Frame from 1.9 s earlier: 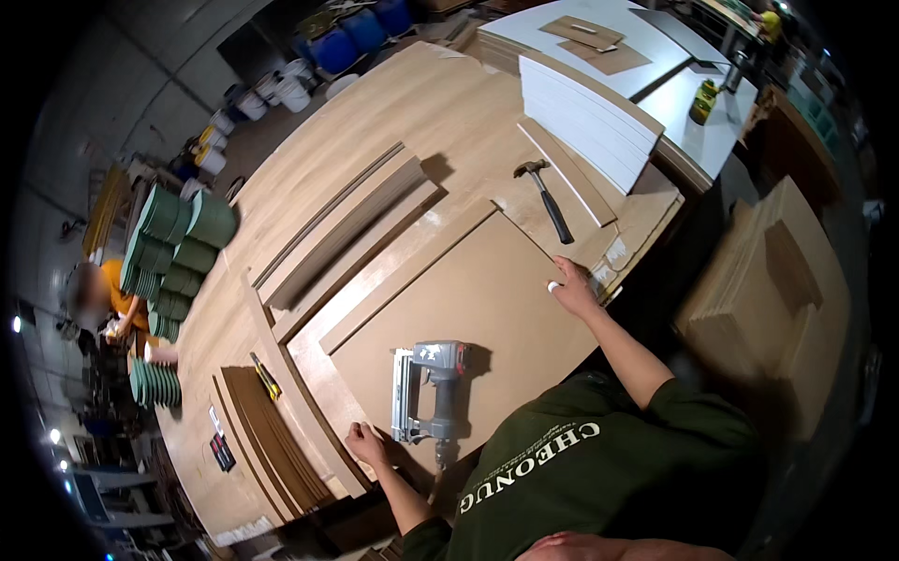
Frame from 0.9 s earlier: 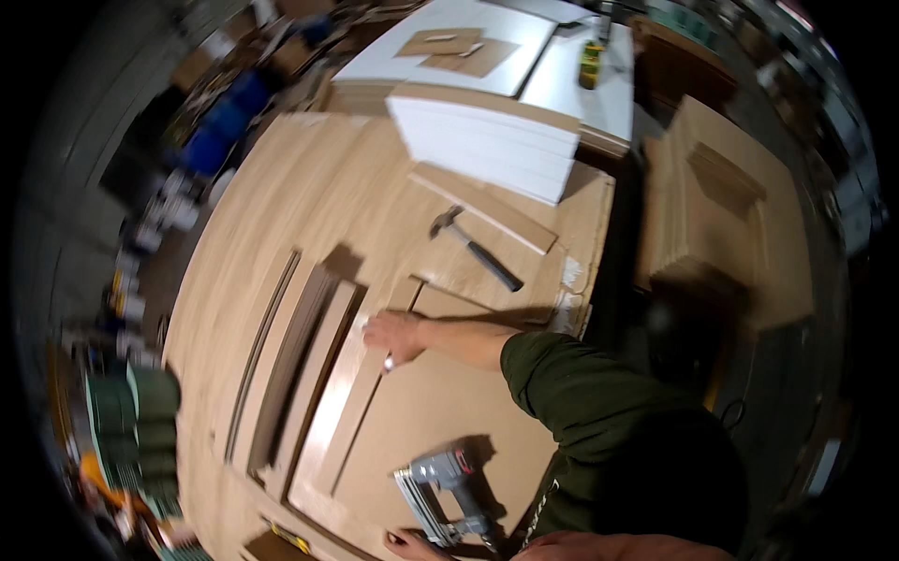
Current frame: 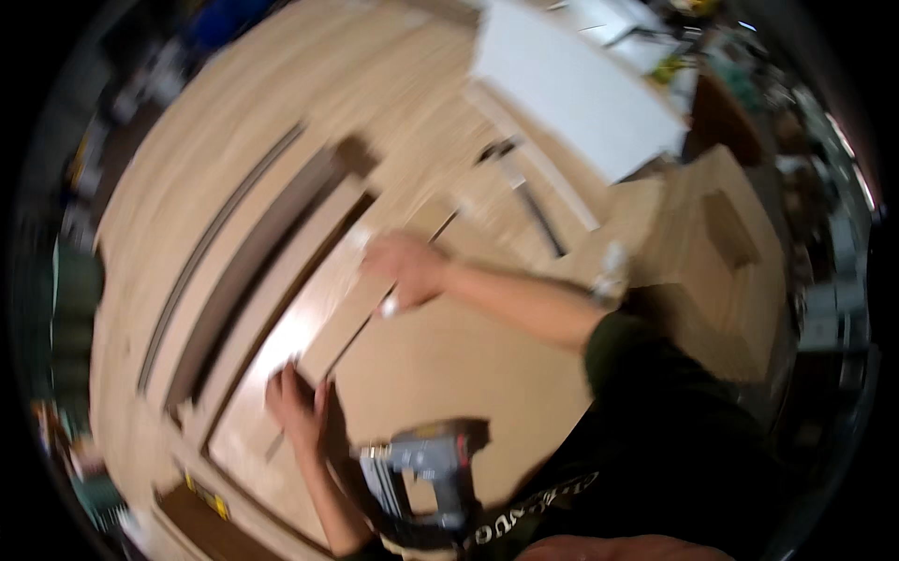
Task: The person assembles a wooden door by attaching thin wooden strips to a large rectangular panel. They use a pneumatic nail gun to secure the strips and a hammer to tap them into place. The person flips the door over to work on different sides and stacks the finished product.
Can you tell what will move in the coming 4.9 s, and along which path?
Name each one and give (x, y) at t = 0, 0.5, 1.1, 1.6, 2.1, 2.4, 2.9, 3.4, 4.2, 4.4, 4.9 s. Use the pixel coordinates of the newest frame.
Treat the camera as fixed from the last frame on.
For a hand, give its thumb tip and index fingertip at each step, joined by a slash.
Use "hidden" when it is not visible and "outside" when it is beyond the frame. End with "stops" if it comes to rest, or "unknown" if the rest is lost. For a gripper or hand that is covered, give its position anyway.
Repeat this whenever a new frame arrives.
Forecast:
long thin wooden strip: (353, 314) (331, 350) (381, 291) (376, 289) (383, 290) (355, 311) (371, 293) (371, 300) (377, 281) (371, 283) (366, 298)
left hand: (324, 385)/(289, 362) (339, 373)/(302, 361) (319, 375)/(288, 367) (315, 374)/(282, 367) (323, 370)/(290, 361) (324, 374)/(289, 363) (317, 384)/(287, 371) (323, 384)/(290, 373) (311, 377)/(281, 372) (306, 379)/(280, 374) (308, 394)/(277, 384)
right hand: (379, 312)/(366, 271) (423, 276)/(403, 241) (457, 230)/(437, 202) (450, 227)/(429, 201) (463, 224)/(440, 201) (460, 223)/(437, 199) (459, 227)/(438, 202) (460, 223)/(437, 201) (451, 238)/(432, 210) stops

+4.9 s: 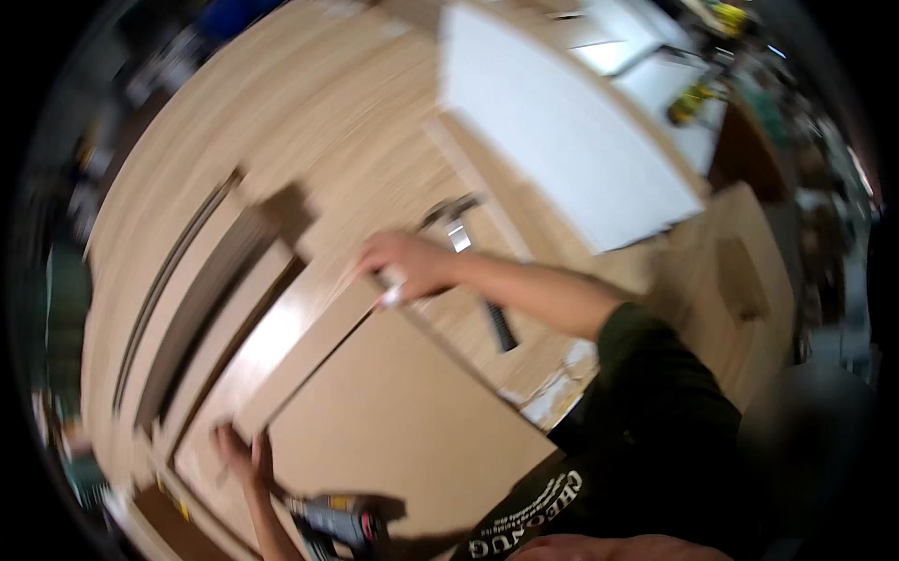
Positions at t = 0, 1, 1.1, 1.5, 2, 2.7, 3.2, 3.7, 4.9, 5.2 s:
gray pneumatic nail gun: (339, 529) (333, 524) (329, 522) (280, 428) (325, 346) (326, 349) (327, 349) (333, 349) (319, 349) (276, 394)
long thin wooden strip: (301, 362) (284, 381) (284, 379) (314, 350) (341, 310) (340, 309) (340, 309) (339, 308) (343, 308) (320, 332)
left hand: (256, 434)/(230, 421) (353, 527)/(302, 520) (347, 531)/(305, 522) (280, 442)/(272, 440) (316, 366)/(306, 361) (317, 364)/(310, 365) (316, 363)/(309, 363) (322, 369)/(314, 368) (318, 356)/(310, 359) (292, 388)/(286, 388)
right hand: (383, 309)/(360, 277) (379, 306)/(362, 274) (378, 307)/(362, 275) (378, 307)/(362, 276) (366, 272)/(351, 276) (365, 295)/(350, 277) (366, 277)/(348, 275) (364, 290)/(348, 278) (365, 278)/(350, 279) (371, 301)/(355, 273)

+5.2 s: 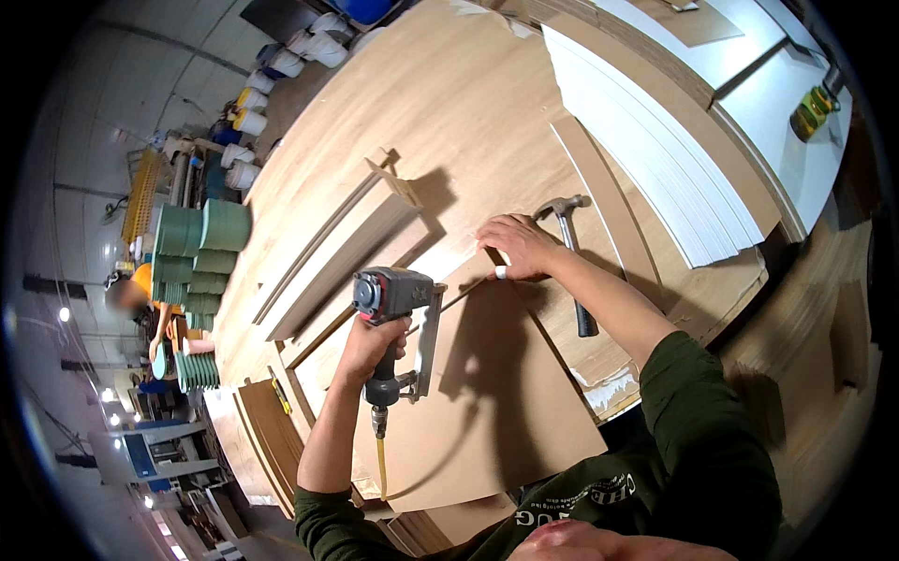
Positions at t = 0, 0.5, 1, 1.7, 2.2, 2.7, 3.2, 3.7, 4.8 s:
gray pneumatic nail gun: (393, 317) (389, 327) (365, 345) (363, 343) (331, 372) (335, 374) (334, 375) (266, 405) (313, 389)
long thin wooden strip: (447, 288) (433, 298) (411, 315) (415, 312) (399, 324) (400, 325) (404, 324) (400, 325) (407, 318)
left hand: (409, 321)/(406, 320) (404, 324)/(402, 330) (381, 342)/(380, 347) (380, 342)/(378, 347) (343, 367)/(344, 366) (345, 370)/(346, 372) (346, 371)/(346, 372) (279, 399)/(278, 393) (323, 382)/(322, 382)
right hand: (492, 271)/(483, 247) (499, 276)/(489, 246) (481, 294)/(470, 254) (452, 305)/(443, 280) stops

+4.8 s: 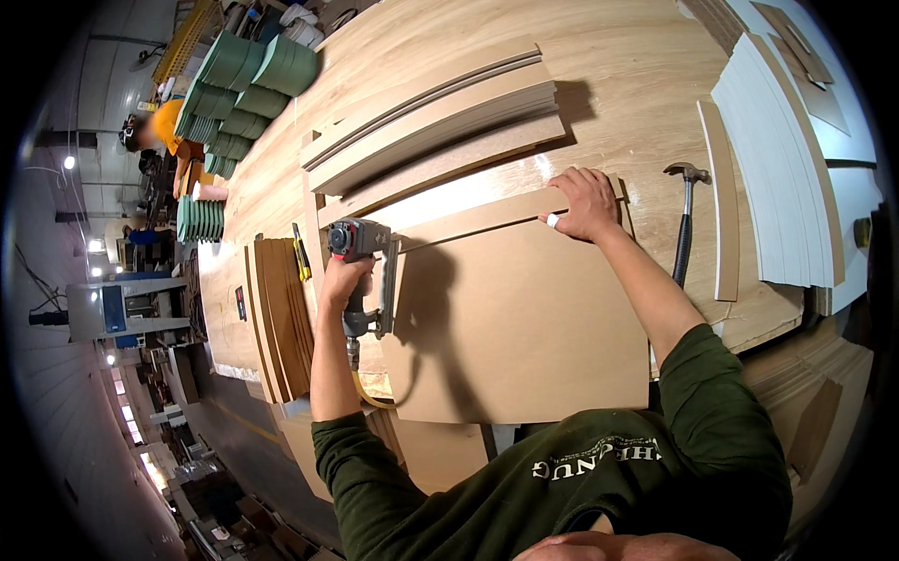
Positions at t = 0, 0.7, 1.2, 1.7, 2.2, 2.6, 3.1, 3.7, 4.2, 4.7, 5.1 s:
gray pneumatic nail gun: (361, 265) hidden hidden (381, 344) (381, 344) (375, 348) (329, 359) stops
short white-edged wooden strip: (723, 199) (723, 199) (697, 184) (541, 271) (446, 338) (441, 339) (427, 345) (409, 341) (414, 328) stops
left hand: (371, 260)/(370, 260) (384, 291)/(369, 285) (445, 310)/(428, 288) (538, 351)/(513, 311) (439, 381)/(406, 367) (399, 362)/(373, 343) (379, 360)/(355, 349) (429, 380)/(397, 360) (433, 364)/(404, 348) stops
right hand: (548, 213)/(555, 185) (613, 253)/(625, 215) (684, 271)/(711, 240) (534, 397)/(533, 367) (460, 363)/(460, 318) (445, 365)/(441, 319) (438, 370)/(432, 326) (423, 372)/(414, 327) (419, 351)/(407, 311) stops

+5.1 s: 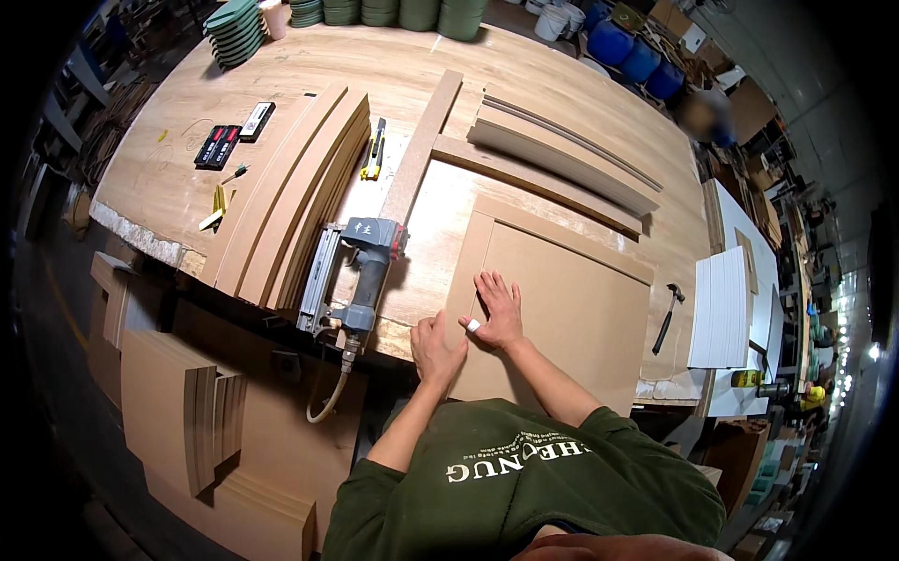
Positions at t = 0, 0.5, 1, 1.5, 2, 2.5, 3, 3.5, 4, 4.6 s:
short white-edged wooden strip: (464, 292) (463, 292) (469, 288) (469, 291) (467, 289) (466, 297) (453, 299) (456, 295) (452, 295) (445, 299)
left hand: (462, 340)/(441, 311) (463, 339)/(441, 312) (468, 336)/(445, 307) (473, 336)/(450, 307) (472, 338)/(449, 307) (482, 257)/(460, 239) (481, 248)/(461, 222) (484, 235)/(463, 215) (483, 236)/(461, 215) (470, 244)/(447, 222)

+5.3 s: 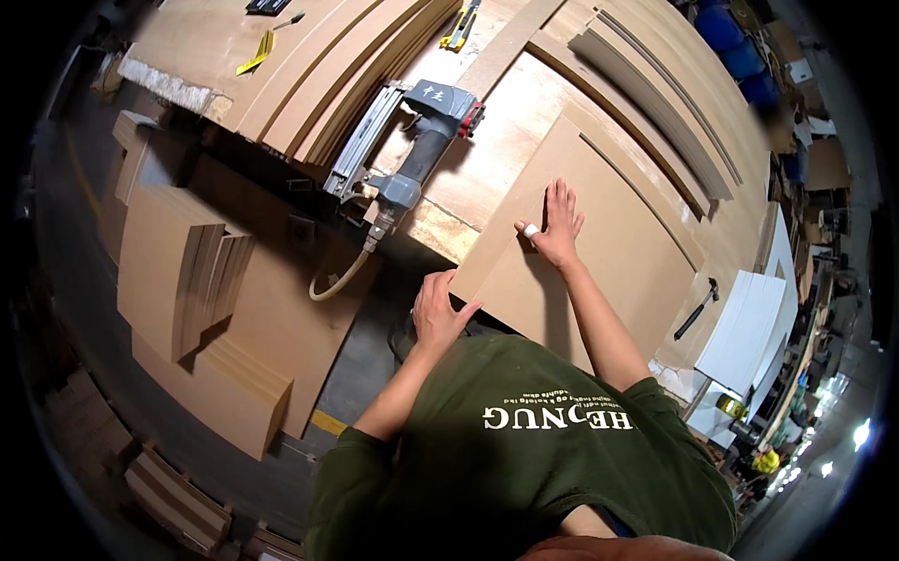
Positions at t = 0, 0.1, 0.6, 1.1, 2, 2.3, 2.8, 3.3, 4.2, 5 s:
gray pneumatic nail gun: (413, 144) (413, 144) (413, 144) (413, 144) (413, 144) (413, 144) (400, 125) (531, 104) (540, 107) (510, 159)
short white-edged wooden strip: (511, 215) (512, 217) (512, 212) (510, 212) (521, 207) (506, 201) (499, 199) (503, 196) hidden (504, 197)
left hand: (475, 302)/(453, 274) (477, 302)/(454, 274) (474, 301)/(453, 275) (474, 301)/(458, 262) (481, 298)/(463, 260) (464, 274)/(447, 223) (404, 147)/(381, 100) (530, 106)/(525, 105) (540, 108)/(536, 107) (508, 162)/(504, 158)

